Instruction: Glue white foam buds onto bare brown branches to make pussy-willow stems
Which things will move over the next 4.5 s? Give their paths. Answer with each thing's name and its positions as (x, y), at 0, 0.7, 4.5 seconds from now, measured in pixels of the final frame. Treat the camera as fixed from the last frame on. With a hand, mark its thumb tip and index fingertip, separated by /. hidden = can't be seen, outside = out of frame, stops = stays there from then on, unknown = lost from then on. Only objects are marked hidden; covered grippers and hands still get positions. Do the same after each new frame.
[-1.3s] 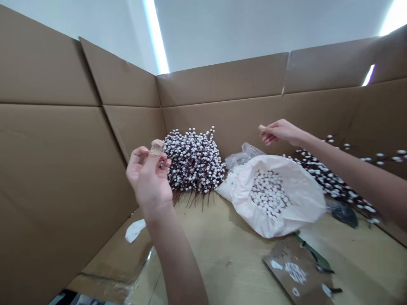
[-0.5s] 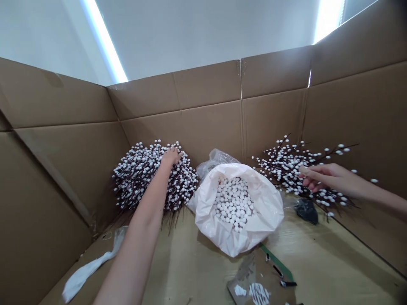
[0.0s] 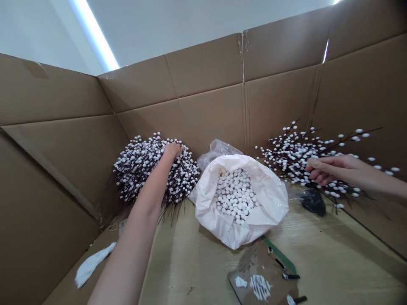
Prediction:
left hand: (184, 149)/(180, 147) (182, 139)/(182, 139) (228, 236)/(231, 231)
right hand: (309, 163)/(307, 173) (310, 143)/(314, 144) (299, 203)/(295, 199)

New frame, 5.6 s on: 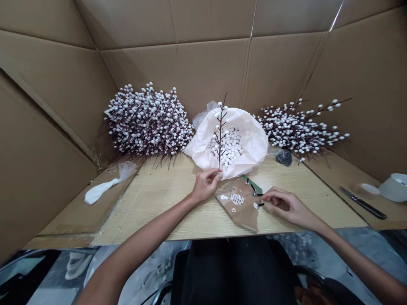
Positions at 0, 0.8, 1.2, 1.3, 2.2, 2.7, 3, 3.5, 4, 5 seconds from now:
right hand: (267, 204)/(262, 202) (266, 203)/(265, 208) stops

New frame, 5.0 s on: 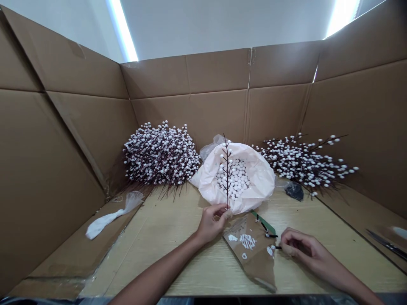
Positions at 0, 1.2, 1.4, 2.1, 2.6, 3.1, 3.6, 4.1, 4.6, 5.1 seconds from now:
brown branch with white buds: (228, 171) (230, 167) (229, 167) (226, 167) (227, 166) (227, 166) (229, 166) (236, 168) stops
small black glue applicator stick: (278, 247) (308, 209) (294, 185) (235, 182) (234, 186) (235, 185) (244, 178) (255, 168) (252, 170) (253, 171)
right hand: (283, 244)/(285, 253) (310, 223)/(306, 210) (295, 195)/(293, 184) (240, 188)/(237, 184) (241, 190)/(235, 188) (243, 189)/(237, 187) (249, 182)/(248, 180) (259, 171)/(259, 169) (257, 173)/(256, 171) (258, 173)/(256, 171)

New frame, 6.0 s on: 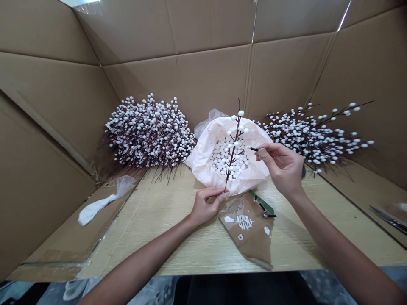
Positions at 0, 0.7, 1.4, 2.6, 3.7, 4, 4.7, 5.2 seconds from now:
brown branch with white buds: (234, 147) (234, 146) (234, 146) (234, 146) (224, 150) (224, 151) (228, 150) (228, 150)
small black glue applicator stick: (254, 149) (252, 150) (251, 151) (252, 151) (254, 115) (245, 109) (239, 119) (239, 120)
right hand: (259, 152)/(258, 150) (258, 153)/(257, 151) (256, 154)/(256, 152) (257, 155)/(256, 152) (263, 119)/(258, 117) (252, 107)/(251, 109) (248, 120)/(243, 121) (250, 120)/(243, 124)

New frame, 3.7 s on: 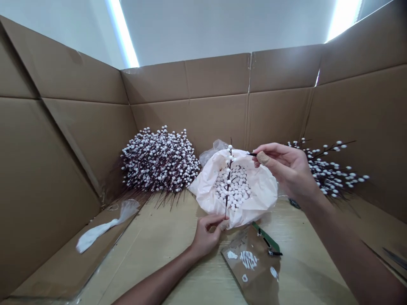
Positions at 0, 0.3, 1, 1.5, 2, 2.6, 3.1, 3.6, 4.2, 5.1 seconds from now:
brown branch with white buds: (229, 178) (229, 179) (232, 178) (232, 178) (233, 178) (234, 177) (239, 177) stops
small black glue applicator stick: (252, 154) (245, 149) (239, 156) (238, 157) (239, 157) (249, 144) (261, 139) (260, 141) (263, 142) (264, 140)
right hand: (259, 158)/(255, 155) (250, 148)/(250, 149) (248, 156)/(244, 157) (250, 156)/(244, 159) (250, 157)/(245, 159) (260, 146)/(256, 144) (272, 138)/(265, 138) (272, 139)/(265, 140) (274, 139)/(267, 141) (276, 138)/(270, 139)

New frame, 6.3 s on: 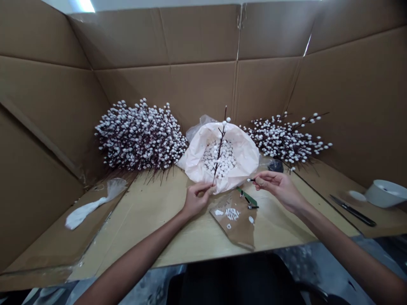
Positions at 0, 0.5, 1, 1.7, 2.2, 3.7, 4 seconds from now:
brown branch with white buds: (219, 148) (220, 143) (220, 144) (216, 147) (214, 134) (206, 86) (208, 91)
small black glue applicator stick: (252, 180) (257, 214) (257, 218) stops
left hand: (214, 188)/(216, 185) (215, 187)/(217, 184) (216, 189)/(217, 185) (223, 194)/(222, 192) (214, 166)/(213, 159) (213, 118)/(210, 114) (217, 120)/(214, 114)
right hand: (256, 179)/(255, 178) (261, 211)/(259, 214) (262, 215)/(259, 216) (217, 186)/(215, 185) (216, 171)/(216, 177) (220, 133)/(215, 133) (230, 119)/(232, 113)

